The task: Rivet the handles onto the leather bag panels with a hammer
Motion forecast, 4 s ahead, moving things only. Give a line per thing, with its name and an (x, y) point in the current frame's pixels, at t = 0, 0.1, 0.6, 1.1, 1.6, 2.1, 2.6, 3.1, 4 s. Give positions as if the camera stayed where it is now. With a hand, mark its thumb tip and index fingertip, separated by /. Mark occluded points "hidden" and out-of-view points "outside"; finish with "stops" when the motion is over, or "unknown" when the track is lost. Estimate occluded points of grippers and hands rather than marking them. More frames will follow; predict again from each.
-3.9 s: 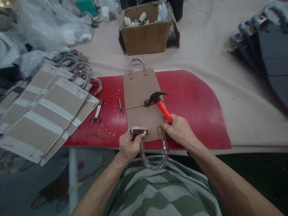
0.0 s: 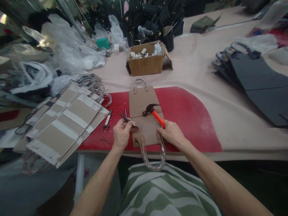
claw hammer with orange and black handle: (162, 124) (163, 124) (163, 124) (163, 124) (163, 125) (163, 124) (178, 118) (184, 121) (192, 125)
flat dark metal punch: (128, 121) (121, 118) (119, 119) (116, 119) stops
thin round metal punch: (126, 113) (126, 113) (126, 113) (126, 116) (142, 130) (145, 132) (149, 135) stops
left hand: (132, 121)/(131, 120) (125, 119)/(125, 119) (123, 113)/(121, 116) (129, 114)/(127, 114) (144, 129)/(142, 129) (146, 131)/(146, 131) (150, 136)/(152, 135) stops
right hand: (160, 128)/(163, 127) (160, 128)/(163, 127) (160, 127)/(163, 127) (160, 127)/(163, 127) (159, 127)/(162, 127) (160, 128)/(162, 127) (174, 121)/(181, 130) unknown

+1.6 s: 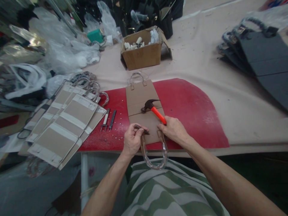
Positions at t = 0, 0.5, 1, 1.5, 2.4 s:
claw hammer with orange and black handle: (164, 121) (164, 121) (179, 115) (186, 117) (195, 121)
thin round metal punch: (141, 129) (144, 130) (149, 134) stops
left hand: (142, 128)/(141, 128) (145, 130)/(145, 130) (150, 135)/(152, 134) stops
right hand: (160, 125)/(163, 124) (160, 125)/(163, 124) (175, 119)/(182, 129) unknown

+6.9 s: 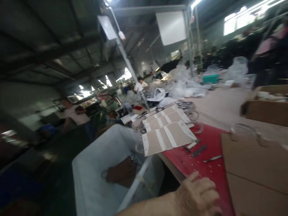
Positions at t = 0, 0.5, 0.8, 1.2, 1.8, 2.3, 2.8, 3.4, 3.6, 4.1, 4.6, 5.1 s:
tan leather bag panel with handles and buckle: (261, 183) (261, 183) (261, 183) (270, 189) outside outside outside (283, 202) (287, 201) (279, 198) (286, 191) (283, 190)
two-pronged metal punch: (192, 145) (192, 145) (192, 145) (192, 145) (191, 147) (195, 149) (196, 151) (233, 184) (234, 182) (231, 180) (226, 174) (228, 178)
beige bag panel with white tape strips: (169, 136) (170, 135) (181, 129) stops
left hand: (214, 207)/(211, 194) (156, 152)/(157, 145) (174, 144)/(174, 142) (185, 146)/(182, 145) (184, 143)/(182, 145) (196, 155)/(191, 154) (199, 155)/(198, 155) (245, 196)/(246, 195) (247, 196)/(248, 196) (245, 195)/(246, 194) (237, 184)/(237, 183) (240, 192)/(242, 190)

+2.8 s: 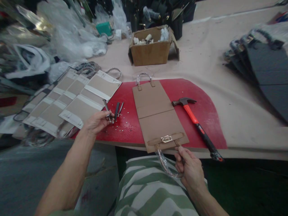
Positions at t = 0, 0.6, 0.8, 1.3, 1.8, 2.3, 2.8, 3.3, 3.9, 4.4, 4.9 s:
tan leather bag panel with handles and buckle: (157, 114) (153, 109) (153, 107) (152, 108) (153, 102) (152, 102) (152, 102) (152, 107) (151, 106) (153, 104) (155, 103)
two-pronged metal punch: (108, 111) (134, 118) (134, 116) (132, 117) (125, 117) (126, 119) (128, 118) (131, 120) (132, 122) (138, 115) (146, 122)
left hand: (111, 113)/(112, 113) (140, 121)/(141, 119) (141, 120)/(143, 118) (139, 120)/(141, 118) (132, 119)/(134, 117) (134, 123)/(136, 120) (137, 123)/(138, 120) (138, 123)/(140, 121) (139, 128)/(141, 123) (142, 121)/(145, 118) (147, 127)/(150, 123)
right hand: (178, 146)/(178, 149) (179, 137)/(176, 139) (181, 134)/(176, 132) (150, 134)/(150, 134) (150, 135)/(149, 132) (148, 135)/(148, 130) (148, 134)/(147, 126) (147, 133)/(148, 138) (147, 135)/(149, 138) unknown

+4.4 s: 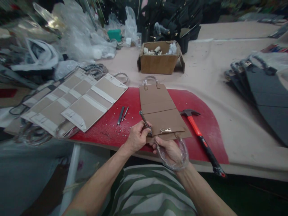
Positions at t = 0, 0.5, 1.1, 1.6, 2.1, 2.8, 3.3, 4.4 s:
claw hammer with orange and black handle: (199, 134) (199, 134) (201, 138) (220, 145) (214, 147) (208, 137) stops
two-pronged metal punch: (145, 122) (152, 129) (152, 131) (153, 131) (153, 131) (148, 134) (161, 118) (159, 119)
left hand: (148, 129)/(151, 126) (152, 135)/(155, 131) (152, 136)/(156, 131) (152, 136)/(156, 133) (152, 136)/(156, 133) (151, 137)/(153, 133) (168, 123)/(168, 122) (167, 125)/(167, 123)

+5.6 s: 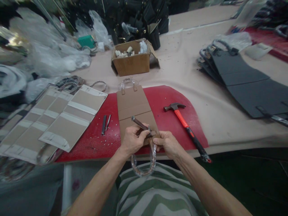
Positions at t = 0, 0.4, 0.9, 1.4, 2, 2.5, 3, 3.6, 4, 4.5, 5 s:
claw hammer with orange and black handle: (187, 126) (187, 126) (187, 128) (225, 109) (196, 138) (186, 124) (188, 125) stops
two-pronged metal punch: (142, 125) (145, 126) (151, 127) (153, 125) (153, 129) (153, 128) (124, 121) (94, 127) (93, 130) stops
left hand: (148, 131)/(150, 128) (149, 132)/(151, 130) (153, 134)/(154, 132) (153, 134)/(154, 134) (153, 134)/(153, 134) (153, 134)/(154, 133) (131, 124)/(132, 124) (93, 133)/(91, 137) (115, 130)/(114, 130) (131, 142)/(133, 142) (128, 145)/(132, 146)
right hand: (153, 141)/(153, 141) (156, 145)/(154, 141) (186, 132)/(188, 128) (209, 119)/(206, 129) (192, 142)/(199, 148) (180, 124)/(179, 121) (155, 136)/(153, 130) (155, 133)/(153, 129) (154, 134)/(153, 130) (153, 137)/(148, 133) (150, 137)/(149, 140)

